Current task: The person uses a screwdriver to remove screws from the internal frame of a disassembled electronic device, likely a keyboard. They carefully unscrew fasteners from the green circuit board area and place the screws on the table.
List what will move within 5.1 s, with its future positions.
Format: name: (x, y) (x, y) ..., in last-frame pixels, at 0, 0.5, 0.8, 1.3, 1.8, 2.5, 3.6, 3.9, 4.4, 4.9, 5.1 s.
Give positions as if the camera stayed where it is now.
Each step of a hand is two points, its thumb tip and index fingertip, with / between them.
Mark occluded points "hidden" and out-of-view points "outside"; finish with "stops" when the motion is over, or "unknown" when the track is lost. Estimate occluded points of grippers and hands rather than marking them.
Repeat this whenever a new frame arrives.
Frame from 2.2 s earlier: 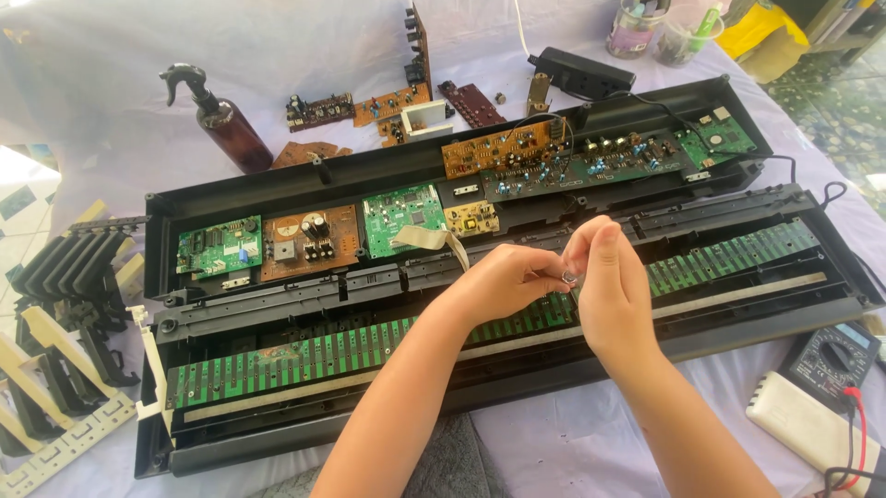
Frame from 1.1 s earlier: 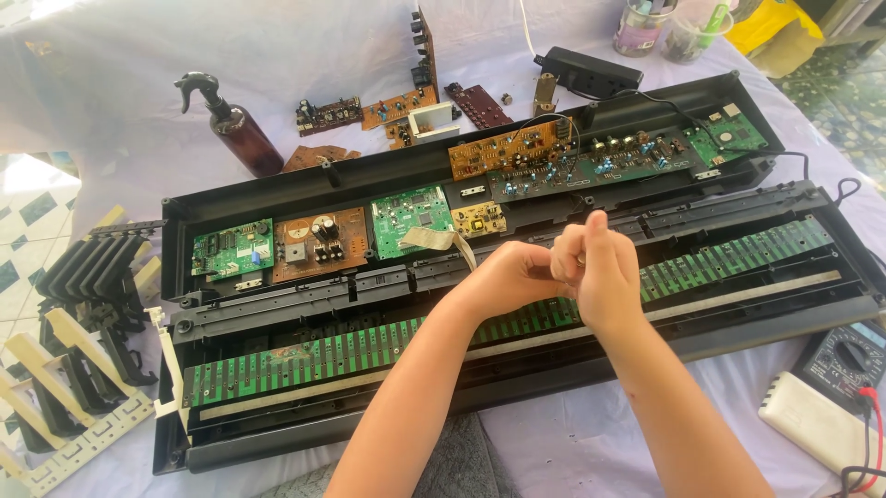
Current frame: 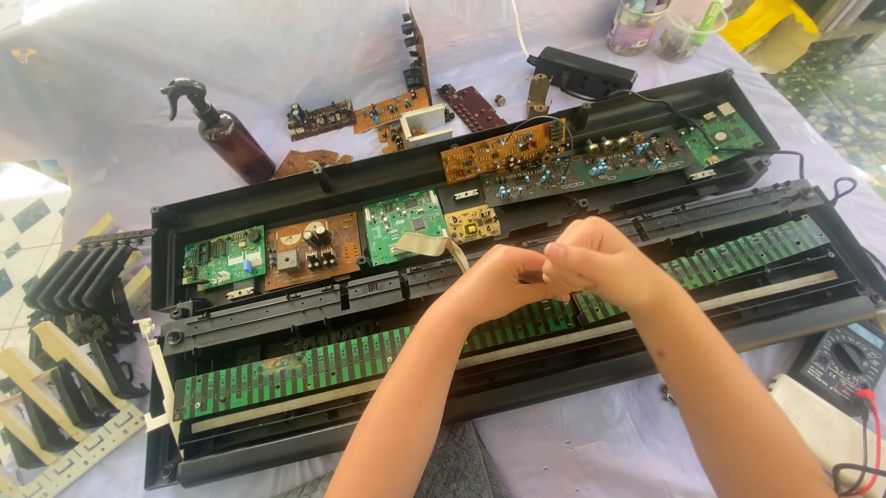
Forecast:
clear-handled screwdriver with yellow cap: hidden (564, 271) (564, 268) (568, 258) (570, 272) (564, 257) (543, 229) (554, 235) (573, 266) (515, 287) (497, 311)
small dark screw: hidden hidden hidden hidden hidden (566, 296) (640, 367) (658, 385) hidden hidden hidden
left hand: (558, 296)/(561, 289) (562, 291)/(560, 286) (563, 298)/(561, 291) (558, 301)/(547, 292) (551, 296)/(563, 289) (555, 290)/(564, 287) (557, 271)/(547, 267) (561, 277)/(552, 269) (569, 303)/(555, 298) (499, 336)/(498, 325) (471, 356)/(468, 350)
right hand: (549, 243)/(600, 290) (560, 230)/(551, 259) (569, 208)/(540, 272) (534, 252)/(562, 250) (570, 266)/(576, 248) (568, 306)/(580, 300) (694, 411)/(678, 395) (678, 414)/(666, 399) (677, 387)/(673, 359) (491, 309)/(478, 269) (469, 332)/(473, 324)

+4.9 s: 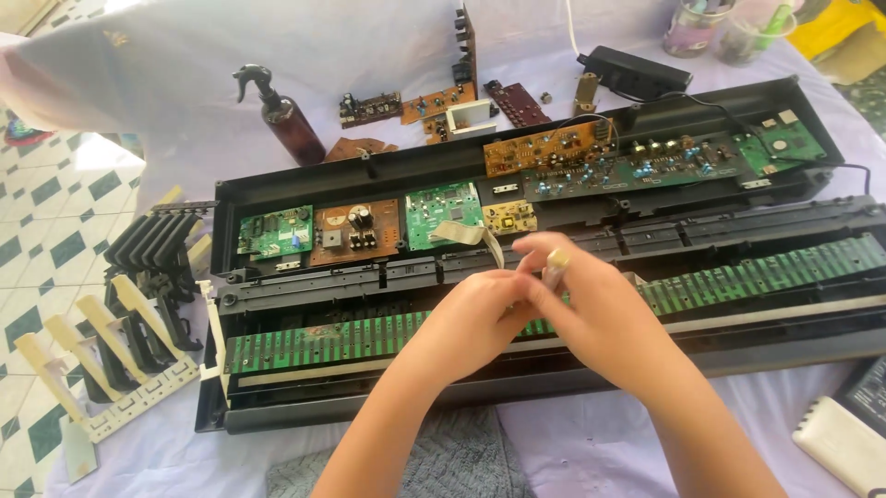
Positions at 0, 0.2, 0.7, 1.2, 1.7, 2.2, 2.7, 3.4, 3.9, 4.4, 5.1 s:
clear-handled screwdriver with yellow cap: (554, 273) (534, 296) (493, 298) (494, 295) (497, 294) (471, 302) (470, 304) hidden hidden hidden hidden
left hand: (534, 319)/(534, 308) (504, 338)/(501, 332) (481, 334)/(476, 326) (481, 333)/(472, 330) (481, 332)/(470, 326) (448, 320)/(456, 319) (443, 309)/(455, 305) (491, 336)/(487, 311) (491, 318)/(491, 327) (489, 322)/(495, 327) (490, 324)/(495, 316)
right hand: (529, 292)/(518, 253) (505, 313)/(509, 306) (469, 312)/(490, 317) (471, 312)/(491, 313) (464, 302)/(474, 290) (470, 252)/(488, 309) (481, 263)/(478, 309) (457, 270)/(497, 315) (465, 267)/(470, 301) (457, 284)/(502, 335) (490, 261)/(486, 322)

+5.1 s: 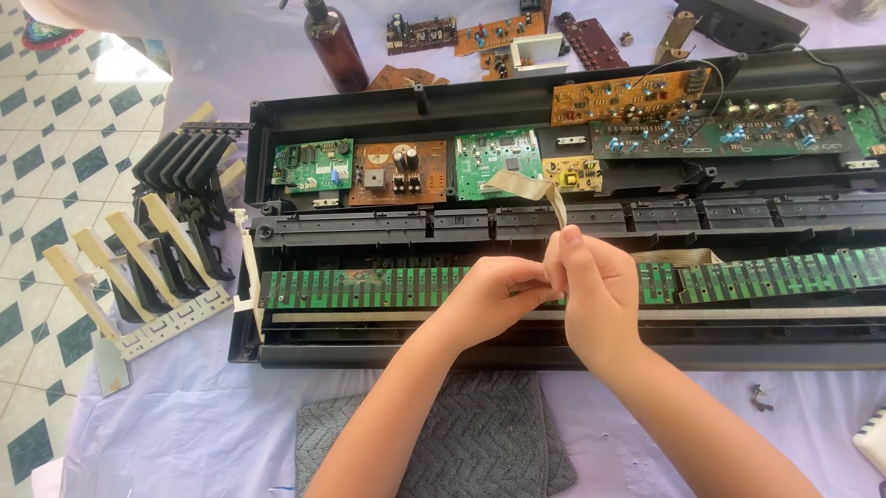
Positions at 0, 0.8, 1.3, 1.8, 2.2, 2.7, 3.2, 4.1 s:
clear-handled screwdriver with yellow cap: hidden (564, 284) (568, 281) (573, 279) (565, 279) (556, 280) (565, 281) (581, 284)
left hand: (550, 293)/(557, 284) (542, 290)/(550, 291) (538, 298)/(534, 311) (542, 284)/(541, 301) (558, 294)/(548, 293) (552, 286)/(551, 285) (550, 291)/(548, 289) (547, 290)/(543, 302)
right hand: (574, 223)/(559, 291) (520, 282)/(543, 261) (525, 293)/(579, 320) (547, 269)/(551, 260) (557, 223)/(562, 269) (561, 224)/(536, 241) (555, 215)/(576, 279) (559, 246)/(598, 312)

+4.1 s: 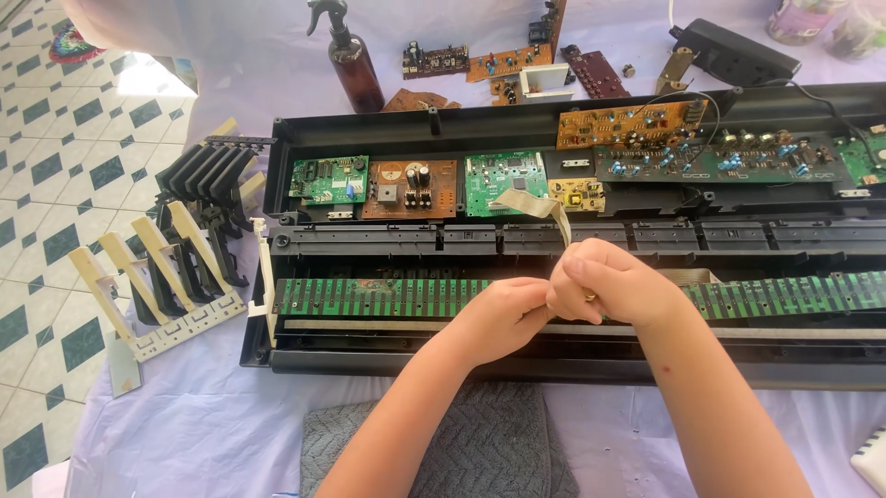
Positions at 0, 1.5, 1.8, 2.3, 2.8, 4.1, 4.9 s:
clear-handled screwdriver with yellow cap: (587, 296) (590, 297) (579, 275) (578, 286) hidden hidden hidden
left hand: (553, 302)/(550, 313) (555, 302)/(569, 294) (555, 301)/(561, 302) (567, 308)/(550, 307) (558, 305)/(537, 312) (563, 300)/(570, 306) (562, 304)/(569, 303)
right hand: (565, 258)/(603, 323) (656, 260)/(573, 310) (623, 219)/(553, 284) (635, 262)/(554, 294) (553, 266)/(538, 293) (575, 252)/(559, 287) (576, 255)/(559, 281)

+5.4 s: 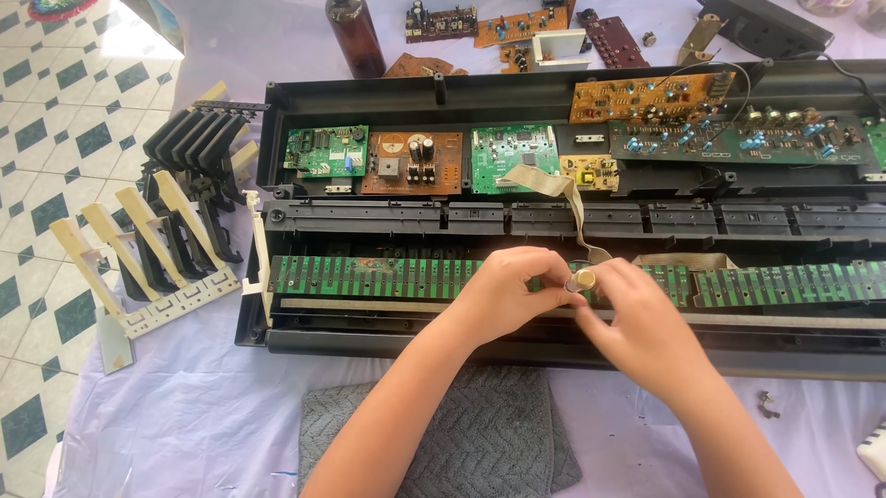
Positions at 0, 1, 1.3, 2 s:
clear-handled screwdriver with yellow cap: (580, 281) (492, 213) stops
left hand: (577, 295)/(568, 287) (540, 236)/(528, 236) stops
right hand: (580, 301)/(575, 281) (593, 290)/(567, 293) (577, 302)/(552, 289) (586, 327)/(569, 313)

